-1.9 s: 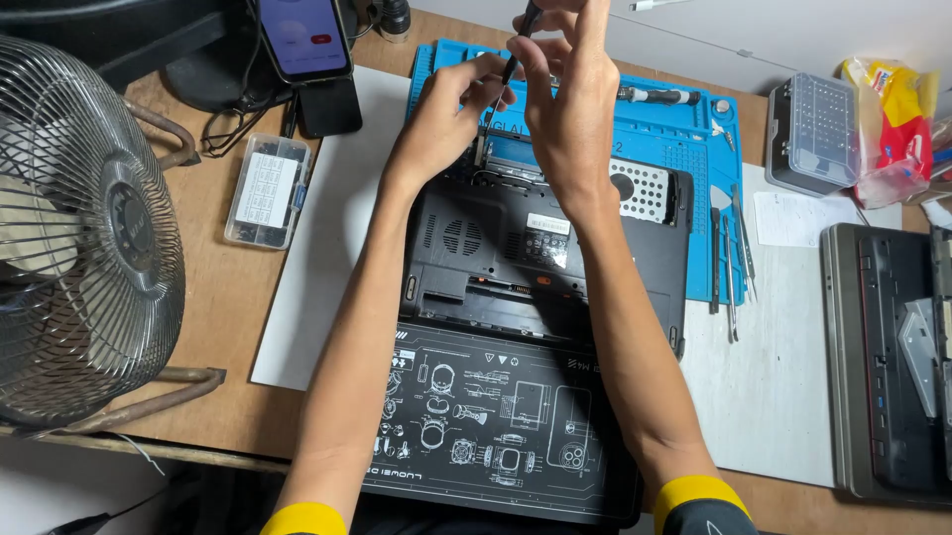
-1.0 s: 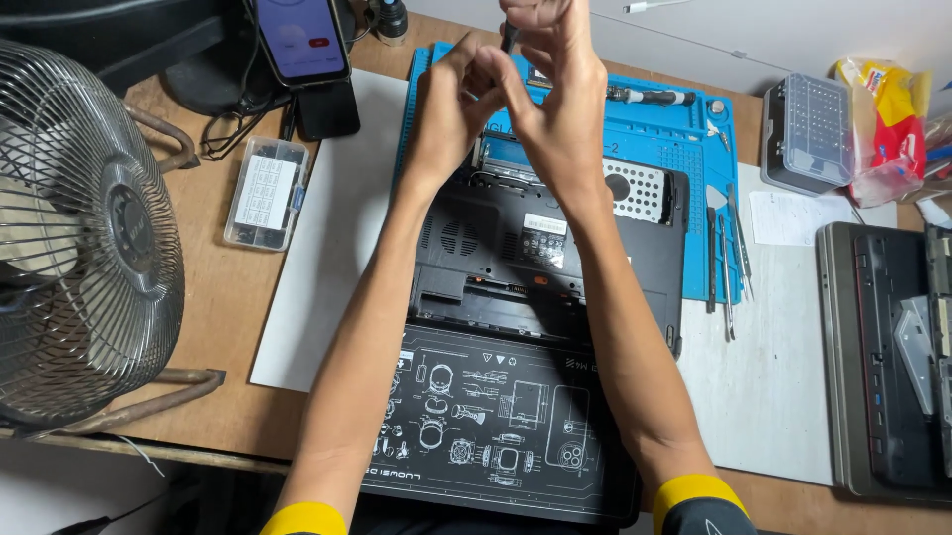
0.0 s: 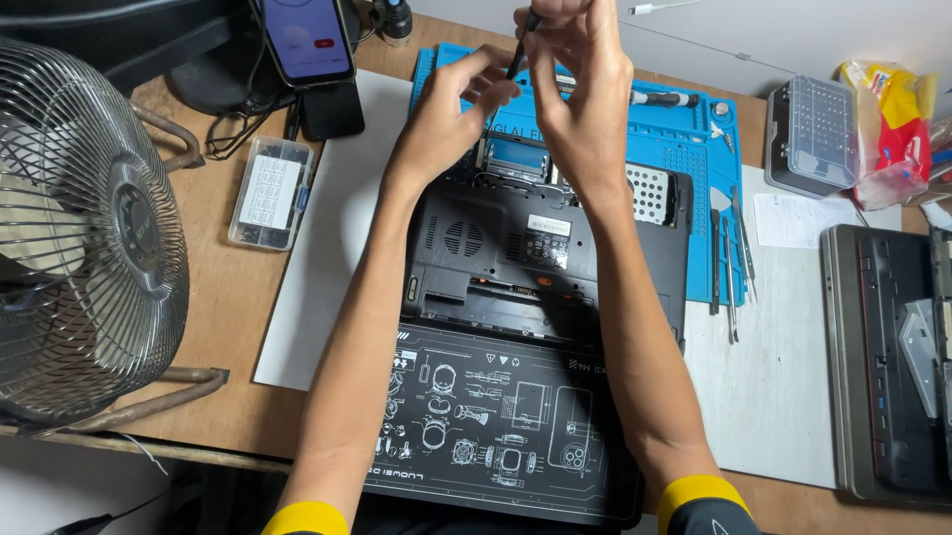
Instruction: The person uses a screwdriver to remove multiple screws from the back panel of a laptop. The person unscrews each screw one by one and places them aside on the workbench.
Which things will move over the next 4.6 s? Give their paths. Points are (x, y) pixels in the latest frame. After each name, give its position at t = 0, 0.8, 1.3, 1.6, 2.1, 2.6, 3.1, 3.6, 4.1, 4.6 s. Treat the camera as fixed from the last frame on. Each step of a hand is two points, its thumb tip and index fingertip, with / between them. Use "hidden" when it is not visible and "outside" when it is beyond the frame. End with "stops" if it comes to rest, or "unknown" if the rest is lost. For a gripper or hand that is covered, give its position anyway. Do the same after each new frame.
black precision screwdriver with blue cap: (515, 65) (510, 70) (509, 70) (503, 75) (533, 54) (544, 51) (569, 73) (544, 192) (528, 206) (528, 211)
left hand: (519, 82)/(532, 72) (523, 87)/(529, 66) (516, 90)/(522, 84) (522, 105)/(500, 91) (486, 132)/(484, 127) (498, 127)/(490, 132) (529, 146)/(533, 116) (536, 214)/(546, 209) (524, 227)/(525, 222) (526, 235)/(519, 236)
right hand: (532, 37)/(541, 11) (524, 41)/(534, 20) (519, 41)/(533, 23) (511, 51)/(524, 14) (555, 22)/outside (565, 18)/outside (592, 25)/(622, 14) (550, 166)/(571, 128) (541, 189)/(560, 149) (548, 204)/(556, 171)

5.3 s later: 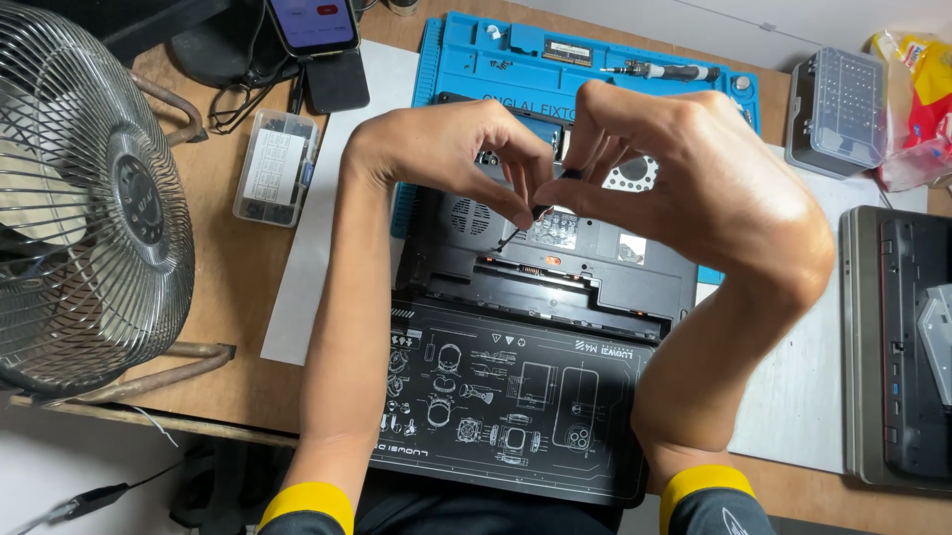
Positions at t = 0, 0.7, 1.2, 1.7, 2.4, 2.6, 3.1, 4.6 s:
black precision screwdriver with blue cap: (535, 213) (526, 216) (531, 211) (639, 229) (663, 234) (663, 235) (656, 237) (664, 244)
left hand: (533, 230)/(539, 218) (534, 237)/(543, 225) (527, 239)/(553, 226) (587, 231)/(625, 212) (661, 250)/(671, 240) (661, 248)/(673, 241) (656, 251)/(662, 242) (659, 252)/(675, 268)
right hand: (544, 200)/(596, 173) (523, 203)/(562, 196) (542, 200)/(558, 172) (671, 216)/(693, 194) (683, 236)/(705, 209) (684, 236)/(711, 213) (677, 247)/(691, 215) (697, 250)/(705, 221)

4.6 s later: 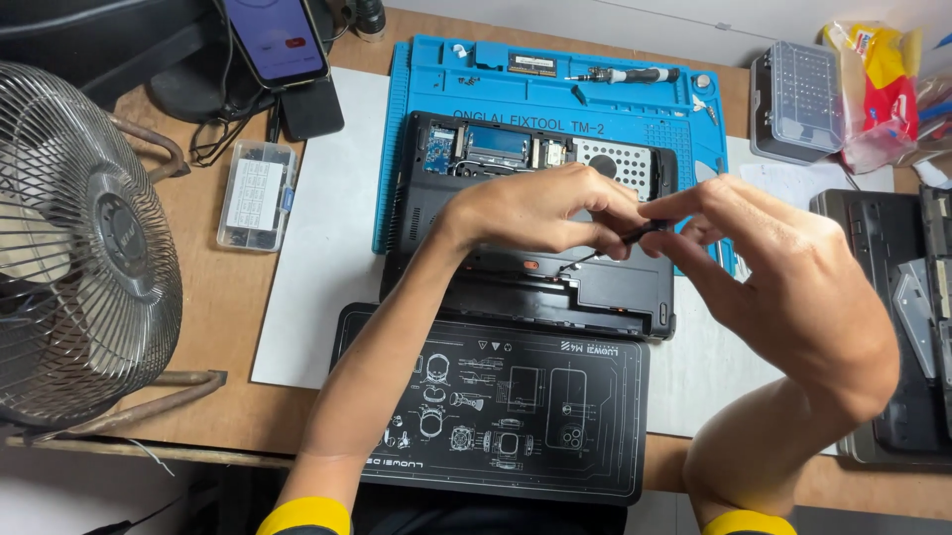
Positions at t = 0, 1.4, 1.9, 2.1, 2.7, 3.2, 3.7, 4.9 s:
black precision screwdriver with blue cap: (625, 241) (610, 229) (389, 55) (387, 38) (391, 26) (403, 27) (403, 56) (410, 85)
left hand: (622, 249)/(639, 263) (621, 256)/(622, 259) (390, 19)/(396, 11) (403, 33)/(412, 29) (407, 41)/(417, 15) (433, 36)/(428, 47) (426, 59)/(427, 67) (447, 103)/(415, 98)
right hand: (653, 243)/(658, 216) (629, 219)/(642, 197) (621, 206)/(666, 138) (621, 206)/(659, 144) (630, 207)/(665, 149) (631, 208)/(667, 150) (638, 203)/(673, 149) (625, 212)/(654, 156)

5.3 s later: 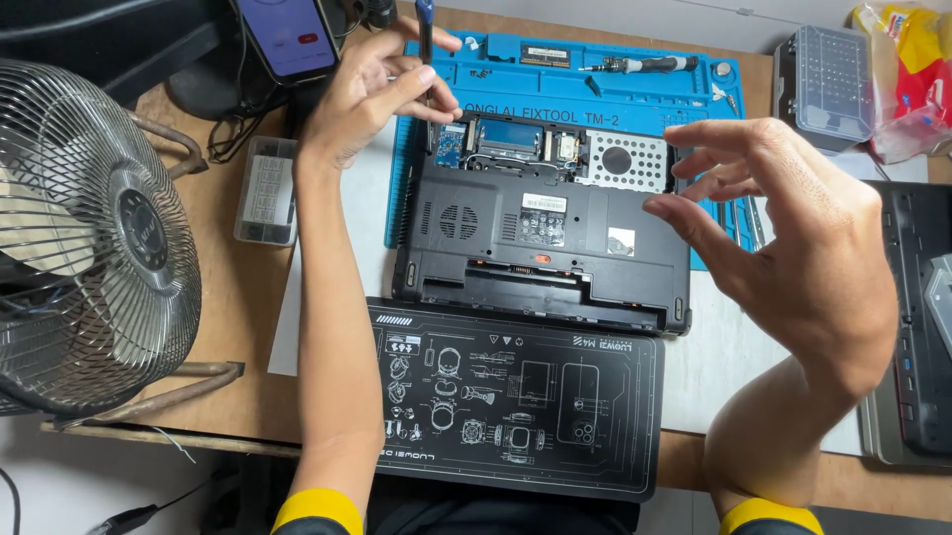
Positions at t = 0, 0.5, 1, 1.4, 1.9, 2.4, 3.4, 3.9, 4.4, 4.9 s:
black precision screwdriver with blue cap: (427, 62) (419, 86) (417, 81) (420, 69) (426, 66) (418, 69) (410, 84) (416, 70) (424, 83) (573, 97)
left hand: (439, 75)/(457, 49) (452, 102)/(410, 87) (439, 97)/(440, 92) (429, 82)/(453, 81) (432, 77)/(454, 80) (428, 86)/(456, 80) (442, 109)/(423, 92) (424, 90)/(451, 86) (448, 109)/(424, 105) (578, 142)/(574, 133)
right hand: (645, 207)/(676, 139) (646, 204)/(677, 141) (644, 206)/(675, 138) (643, 207)/(674, 139) (644, 212)/(666, 143) (647, 214)/(673, 146) (652, 221)/(679, 148) (652, 218)/(677, 156) (653, 218)/(678, 155) (670, 190)/(713, 130)

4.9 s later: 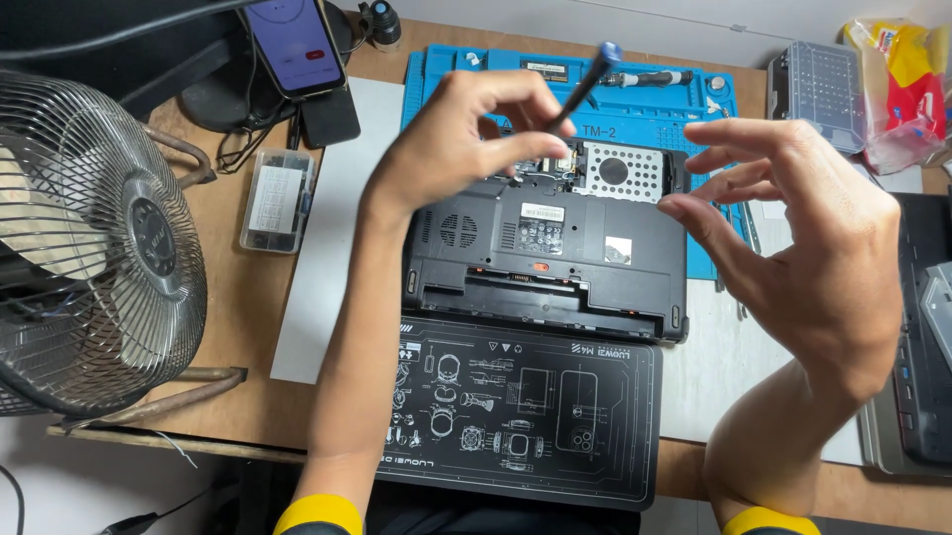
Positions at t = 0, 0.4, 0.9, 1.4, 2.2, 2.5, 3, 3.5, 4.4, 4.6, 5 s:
black precision screwdriver with blue cap: (567, 110) (670, 192) (720, 178) (730, 179) (772, 225) (777, 284) (802, 329) (797, 333) (784, 336) (783, 339) (771, 330)
left hand: (572, 153)/(569, 145) (656, 229)/(662, 216) (584, 228)/(595, 208) (592, 208)/(581, 215) (669, 258)/(667, 257) (697, 300)/(694, 298) (724, 339)/(717, 340) (714, 335)/(709, 339) (638, 289)/(669, 272) stops
right hand: (661, 199)/(700, 141) (673, 185)/(697, 157) (759, 162)/(800, 137) (776, 172)/(846, 127) (818, 211)/(898, 198) (798, 280)/(883, 277) (809, 332)/(888, 327) (796, 334)/(896, 343) (817, 336)/(877, 347) (797, 329)/(880, 351) (812, 337)/(865, 341)

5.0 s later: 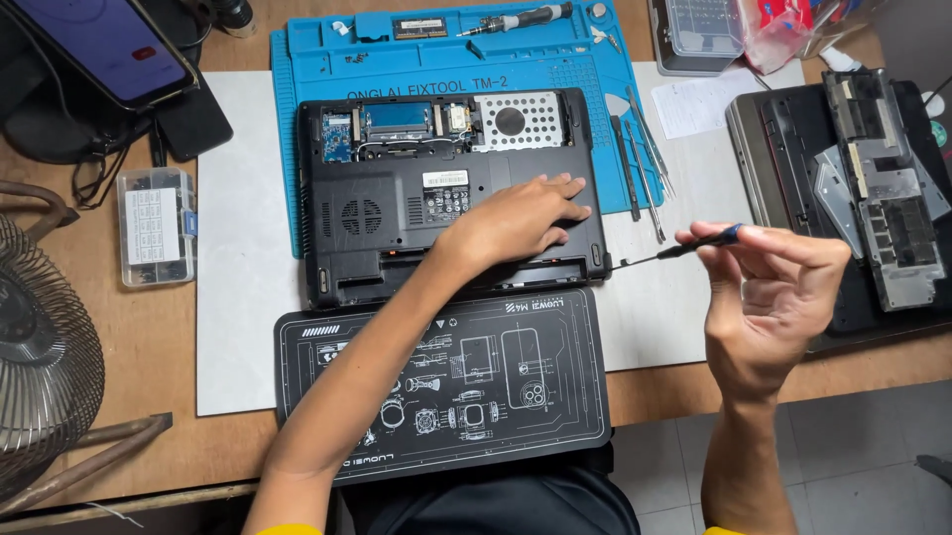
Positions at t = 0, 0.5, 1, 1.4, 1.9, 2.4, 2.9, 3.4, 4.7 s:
black precision screwdriver with blue cap: (674, 251) (676, 254) (674, 258) (665, 258) (678, 90) (645, 91) (631, 73) (632, 68) (634, 55)
right hand: (712, 249)/(753, 242) (720, 248)/(757, 248) (713, 257)/(754, 257) (694, 257)/(741, 253) (704, 70)/(776, 51) (662, 75)/(710, 59) (629, 40)/(691, 14) (634, 35)/outside (661, 16)/outside

